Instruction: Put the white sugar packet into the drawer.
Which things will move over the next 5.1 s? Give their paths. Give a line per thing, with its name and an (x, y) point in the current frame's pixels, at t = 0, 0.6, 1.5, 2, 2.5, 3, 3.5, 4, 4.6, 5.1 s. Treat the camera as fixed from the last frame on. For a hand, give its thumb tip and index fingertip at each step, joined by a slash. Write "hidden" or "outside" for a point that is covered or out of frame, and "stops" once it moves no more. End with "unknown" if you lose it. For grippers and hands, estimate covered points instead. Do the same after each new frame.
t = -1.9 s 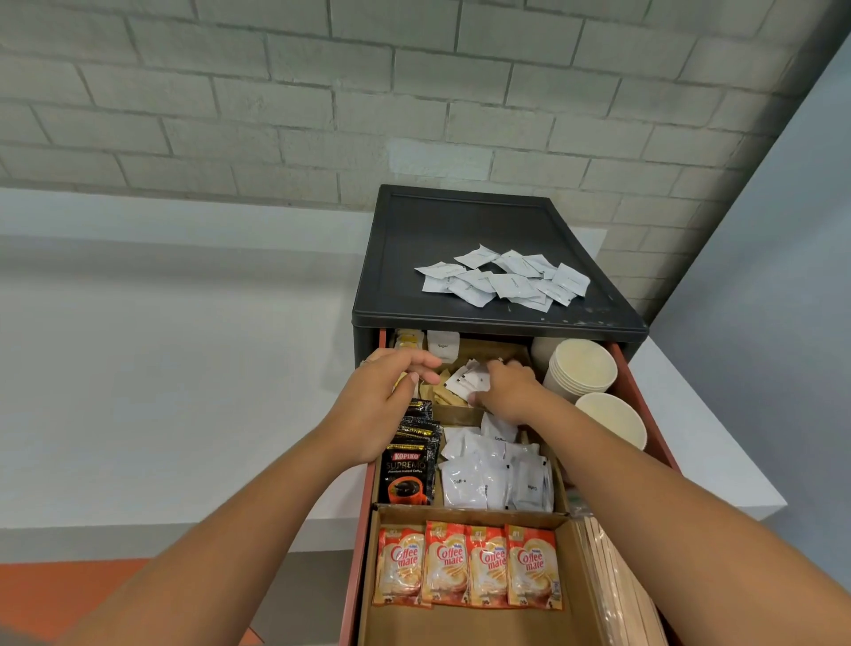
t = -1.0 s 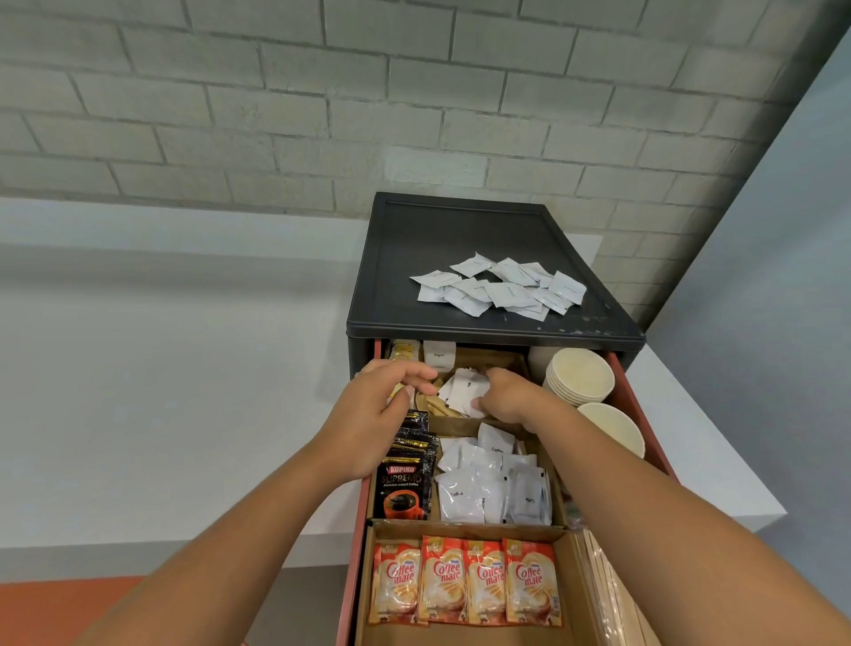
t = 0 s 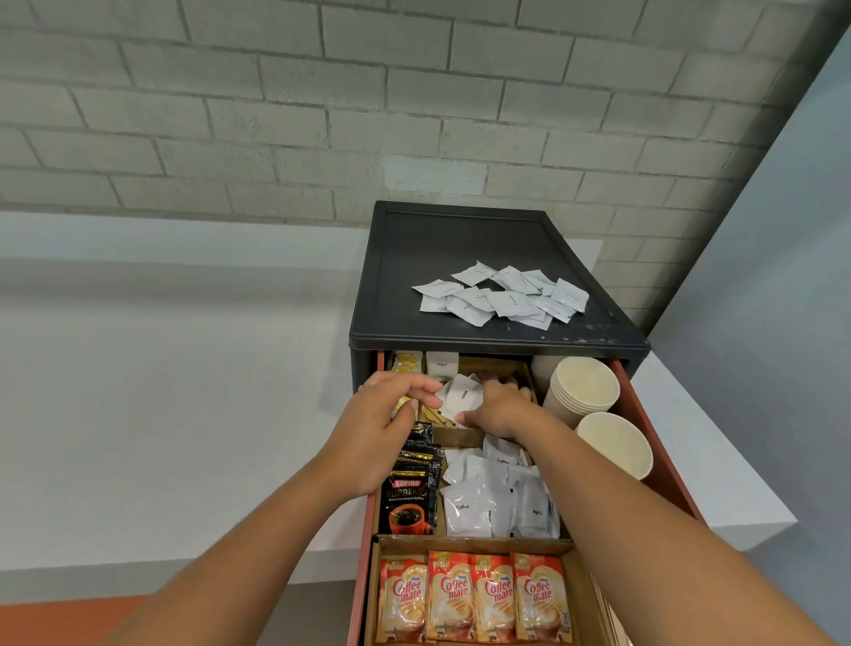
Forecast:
stack of white sugar packets: (460, 398) (456, 402) (467, 403) (467, 401) (471, 391) (476, 387) (515, 405) (465, 415) (387, 344) (389, 342)
left hand: (411, 394)/(444, 384) (412, 395)/(445, 387) (412, 394)/(445, 385) (412, 394)/(445, 385) (412, 395)/(445, 386) (413, 395)/(445, 386) (421, 365)/(422, 334) (476, 411)/(467, 368) (384, 344)/(373, 312) (388, 339)/(375, 314)
right hand: (455, 415)/(484, 381) (433, 404)/(475, 386) (451, 407)/(478, 381) (451, 409)/(477, 383) (460, 403)/(488, 385) (471, 404)/(483, 377) (509, 392)/(513, 362) (472, 389)/(456, 373) (478, 397)/(468, 393) (428, 409)/(451, 398)

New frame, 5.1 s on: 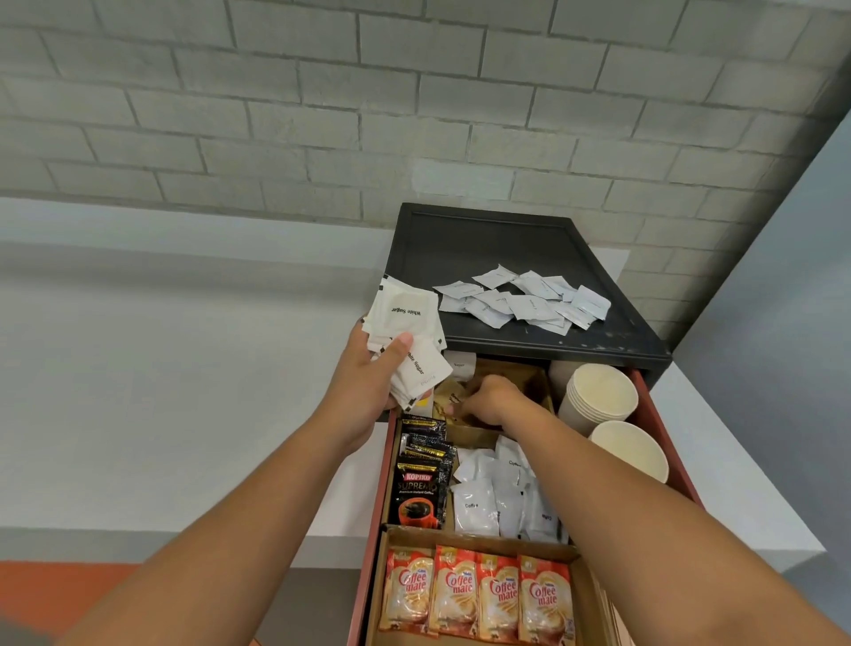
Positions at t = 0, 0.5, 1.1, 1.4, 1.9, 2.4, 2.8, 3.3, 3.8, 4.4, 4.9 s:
bunch of brown sugar packets: (452, 402) (469, 394) (465, 410) (470, 412) (475, 413) (472, 408) (471, 410) (470, 407) (478, 398) (466, 414) (466, 412)
right hand: (442, 408)/(466, 399) (489, 382)/(481, 376) (471, 402)/(471, 393) (468, 387)/(468, 389) (492, 397)/(472, 392) (493, 387)/(475, 385) (480, 386)/(474, 390) (484, 380)/(466, 382) (498, 394)/(497, 372) (490, 415)/(478, 395) (477, 422)/(470, 396)

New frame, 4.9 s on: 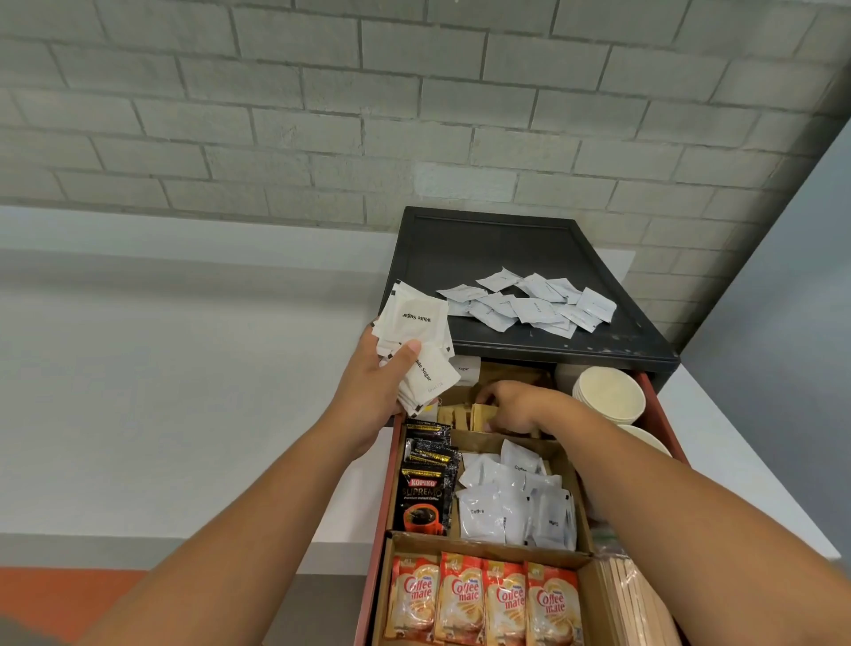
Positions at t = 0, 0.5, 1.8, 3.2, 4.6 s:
right hand: (482, 426)/(475, 399) (471, 428)/(462, 402) (479, 422)/(485, 395) (499, 411)/(495, 409) (531, 414)/(508, 394)

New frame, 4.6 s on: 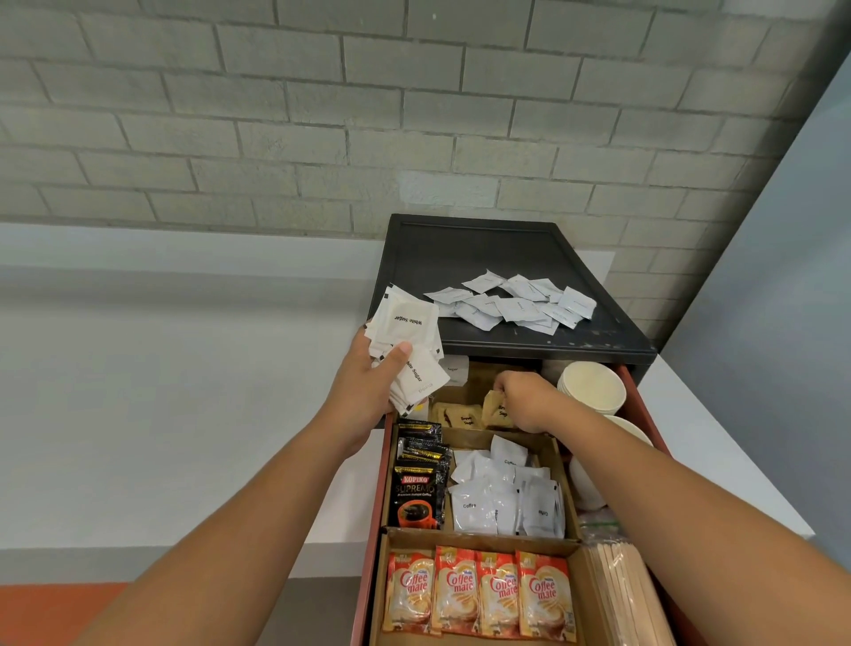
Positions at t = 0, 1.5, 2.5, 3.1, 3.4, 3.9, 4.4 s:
bunch of brown sugar packets: (475, 414) (453, 403) stops
right hand: (518, 410)/(496, 392) (471, 420)/(471, 393) (461, 417)/(454, 387) (459, 415)/(458, 377) (468, 411)/(453, 387) (461, 417)/(460, 395) (469, 427)/(468, 385)

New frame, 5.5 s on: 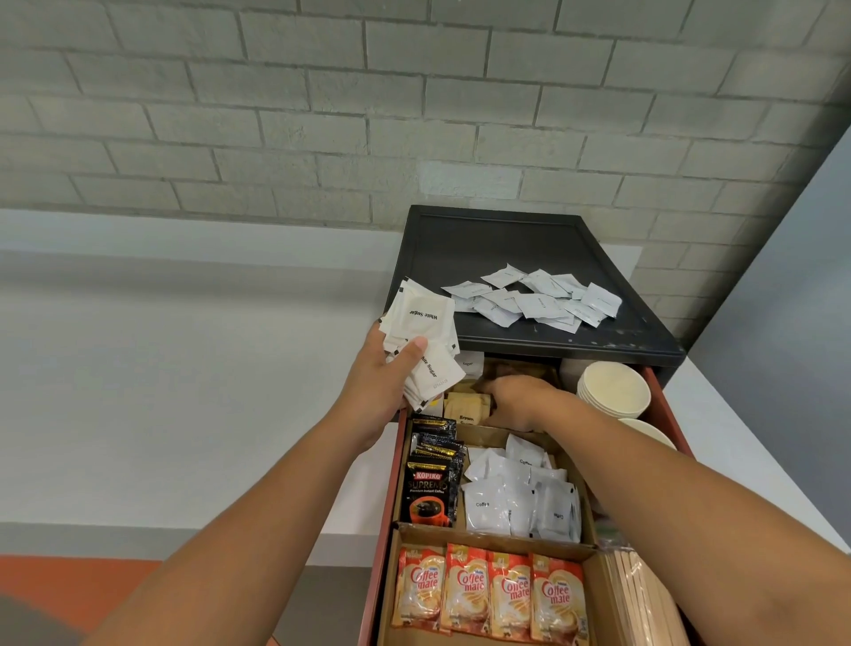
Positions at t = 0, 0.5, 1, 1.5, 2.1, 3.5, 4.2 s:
stack of white sugar packets: (423, 341) (423, 342) (423, 341) (420, 341) (452, 369) (479, 377) (452, 350)
white sugar packet: hidden hidden hidden hidden (489, 394) (488, 338) (537, 310)
left hand: (419, 335)/(409, 312) (420, 335)/(411, 312) (420, 334)/(411, 312) (419, 336)/(412, 313) (454, 365)/(449, 338) (482, 363)/(480, 332) (450, 344)/(441, 316)
right hand: (477, 418)/(472, 393) (478, 422)/(472, 377) (470, 419)/(467, 383) (490, 371)/(483, 381) (492, 390)/(493, 367) (488, 338)/(497, 318) (526, 309)/(532, 303)

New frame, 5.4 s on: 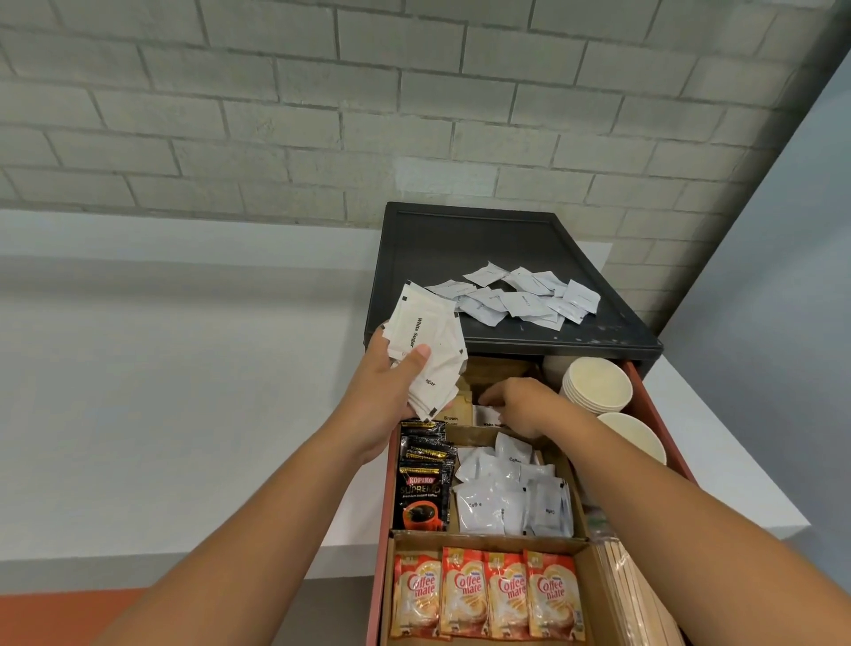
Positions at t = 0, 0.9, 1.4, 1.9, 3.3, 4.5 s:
white sugar packet: hidden (429, 327) (433, 326) (530, 362) (489, 411) (487, 412)
left hand: (425, 344)/(411, 315) (432, 343)/(421, 314) (443, 344)/(429, 317) (437, 348)/(420, 320) stops
right hand: (511, 413)/(479, 396) (445, 319)/(449, 297) (423, 324)/(422, 296) (524, 358)/(524, 325) (488, 411)/(488, 394) (482, 393)/(483, 397)

